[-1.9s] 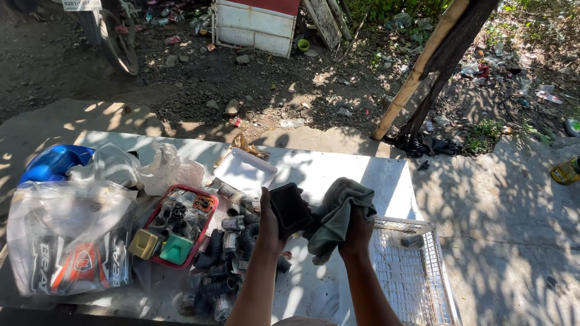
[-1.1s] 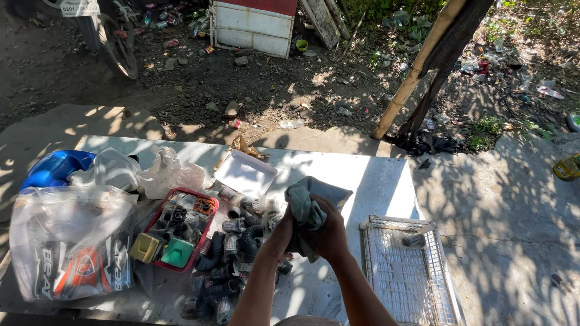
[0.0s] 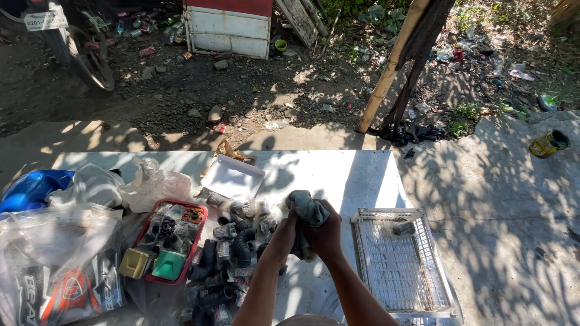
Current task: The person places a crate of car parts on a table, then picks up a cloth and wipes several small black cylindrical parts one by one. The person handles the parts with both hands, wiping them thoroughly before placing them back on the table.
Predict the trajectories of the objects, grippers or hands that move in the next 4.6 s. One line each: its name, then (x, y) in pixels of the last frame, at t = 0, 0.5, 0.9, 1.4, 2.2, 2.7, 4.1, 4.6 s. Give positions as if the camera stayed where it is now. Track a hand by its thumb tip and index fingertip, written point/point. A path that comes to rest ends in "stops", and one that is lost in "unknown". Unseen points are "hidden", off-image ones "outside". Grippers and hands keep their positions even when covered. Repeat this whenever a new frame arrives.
grey-green cloth: (306, 216) (307, 213) (304, 211) (306, 209) (349, 213) (339, 215) (323, 234) (287, 256)
left hand: (295, 204)/(309, 213) (297, 201)/(310, 212) (289, 200)/(308, 219) (294, 197)/(313, 216) (257, 190)/(292, 198) (261, 191)/(290, 197) (276, 192)/(289, 200) (275, 198)/(287, 208)
right hand: (297, 216)/(307, 205) (298, 213)/(307, 204) (294, 213)/(303, 203) (298, 209)/(306, 204) (350, 188)/(342, 181) (362, 193)/(345, 193) (354, 186)/(343, 188) (277, 226)/(279, 214)

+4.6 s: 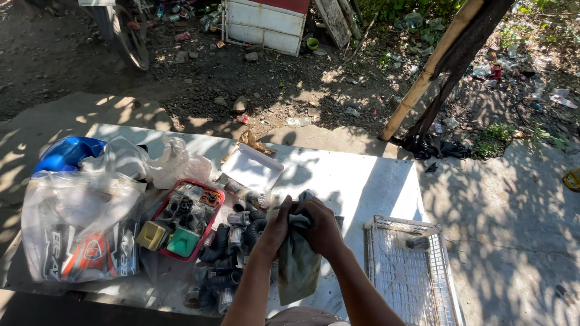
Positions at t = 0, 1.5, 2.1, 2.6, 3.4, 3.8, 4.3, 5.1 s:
black rubber duct with square opening: (295, 220) hidden (299, 226) (298, 229) (291, 222) (282, 216) (280, 215) (285, 220)
grey-green cloth: (298, 254) (313, 261) (315, 258) (317, 256) (318, 246) (316, 245) (319, 243) (327, 243)
left hand: (293, 196)/(303, 207) (317, 202)/(319, 220) (298, 198)/(315, 218) (299, 195)/(315, 216) (286, 190)/(303, 206) (271, 184)/(286, 205) (267, 183)/(284, 200) (271, 186)/(287, 206)
right hand: (292, 223)/(295, 212) (314, 218)/(323, 220) (314, 217)/(332, 219) (318, 217)/(329, 216) (335, 216)/(338, 208) (332, 219)/(337, 214) (345, 204)/(342, 208) (346, 215)/(349, 210)

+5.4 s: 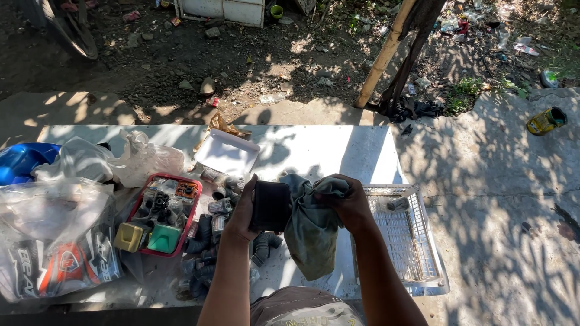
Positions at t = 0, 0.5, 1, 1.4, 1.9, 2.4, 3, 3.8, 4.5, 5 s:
black rubber duct with square opening: (271, 206) (288, 203) (286, 206) (286, 206) (287, 212) (296, 207) (301, 207) (302, 210) (306, 196) (313, 196)
grey-green cloth: (312, 222) (317, 220) (310, 231) (307, 238) (303, 246) (294, 245) (299, 249) (308, 244) (325, 212) (349, 212)
left hand: (255, 172)/(270, 190) (276, 178)/(289, 197) (277, 181)/(286, 203) (280, 185)/(288, 205) (283, 187)/(289, 204) (300, 185)/(299, 204) (302, 187)/(305, 205) (299, 186)/(308, 202) (298, 168)/(304, 181) (293, 174)/(313, 177)
right hand: (312, 198)/(317, 188) (283, 217)/(287, 216) (287, 226)/(286, 219) (287, 215)/(287, 213) (282, 223)/(278, 214) (290, 222)/(302, 227) (297, 216)/(308, 223) (315, 206)/(317, 210) (306, 209)/(319, 215) (370, 186)/(366, 192)

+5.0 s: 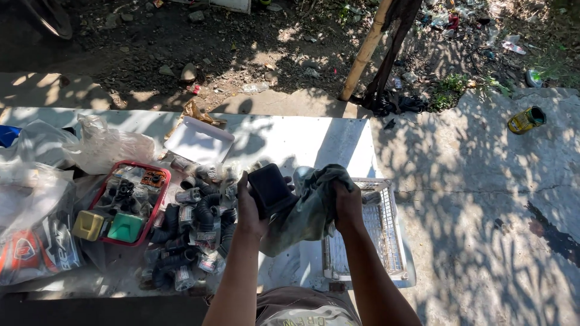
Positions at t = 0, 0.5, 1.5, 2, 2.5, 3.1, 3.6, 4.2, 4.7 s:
black rubber duct with square opening: (269, 189) (261, 200) (232, 194) (258, 196) (266, 195) (256, 181) (251, 175) (256, 178) (253, 179)
grey-green cloth: (310, 206) (318, 181) (245, 186) (280, 187) (288, 192) (269, 215) (294, 177) (264, 217) (263, 220)
left hand: (246, 166)/(272, 170) (231, 185)/(251, 184) (235, 185)/(234, 166) (266, 197)/(266, 177) (277, 203)/(271, 179) (236, 171)/(244, 177) (245, 171)/(250, 178) stops
right hand: (333, 180)/(329, 186) (347, 188)/(331, 180) (227, 200)/(231, 206) (270, 186)/(267, 186) (285, 187)/(276, 191) (274, 168)/(271, 185) (252, 185)/(259, 191) (264, 181)/(265, 197) (260, 199)/(261, 205)

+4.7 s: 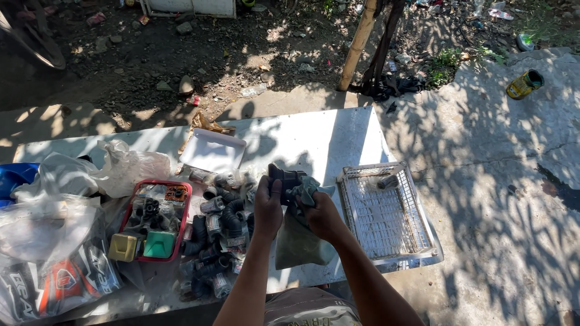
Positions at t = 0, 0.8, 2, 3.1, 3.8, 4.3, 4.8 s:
black rubber duct with square opening: (286, 184) (289, 184) (290, 185) (299, 177) (303, 187) (300, 187) (305, 189)
grey-green cloth: (302, 222) (310, 205) (309, 203) (317, 202) (335, 192) (319, 205) (326, 197)
left hand: (278, 176)/(283, 183) (281, 184)/(280, 187) (284, 182)/(288, 189) (289, 180)/(296, 181) (304, 191)/(301, 197) stops
right hand: (295, 202)/(297, 208) (296, 199)/(290, 197) (297, 204)/(299, 208) (322, 200)/(322, 190) (318, 192)/(329, 213) (315, 215)/(326, 204) (312, 198)/(318, 209)

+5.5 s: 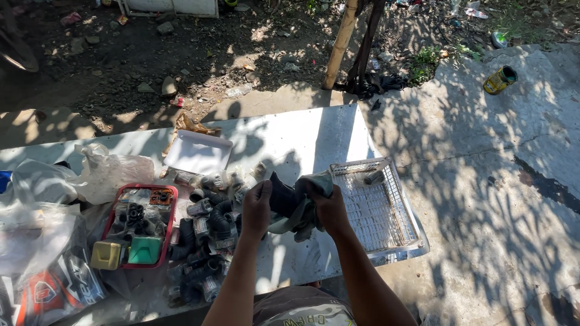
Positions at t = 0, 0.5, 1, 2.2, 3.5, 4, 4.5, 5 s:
black rubber duct with square opening: (284, 197) (277, 191) (280, 194) (294, 201) (297, 198) (304, 199) (289, 199) (298, 195)
grey-green cloth: (308, 201) (297, 193) (295, 200) (290, 235) (299, 224) (309, 225) (308, 212) (304, 227)
left hand: (267, 178)/(278, 189) (270, 180)/(276, 196) (272, 183)/(278, 193) (274, 188)/(282, 186) (286, 192)/(287, 179) (320, 202)/(304, 180) (296, 197)/(288, 190) (299, 189)/(291, 178)
right hand: (301, 188)/(314, 187) (287, 196)/(295, 195) (289, 211)/(293, 207) (310, 177)/(312, 203) (313, 185)/(310, 211) (325, 192)/(312, 206) (307, 189)/(310, 220) (324, 190)/(318, 218)

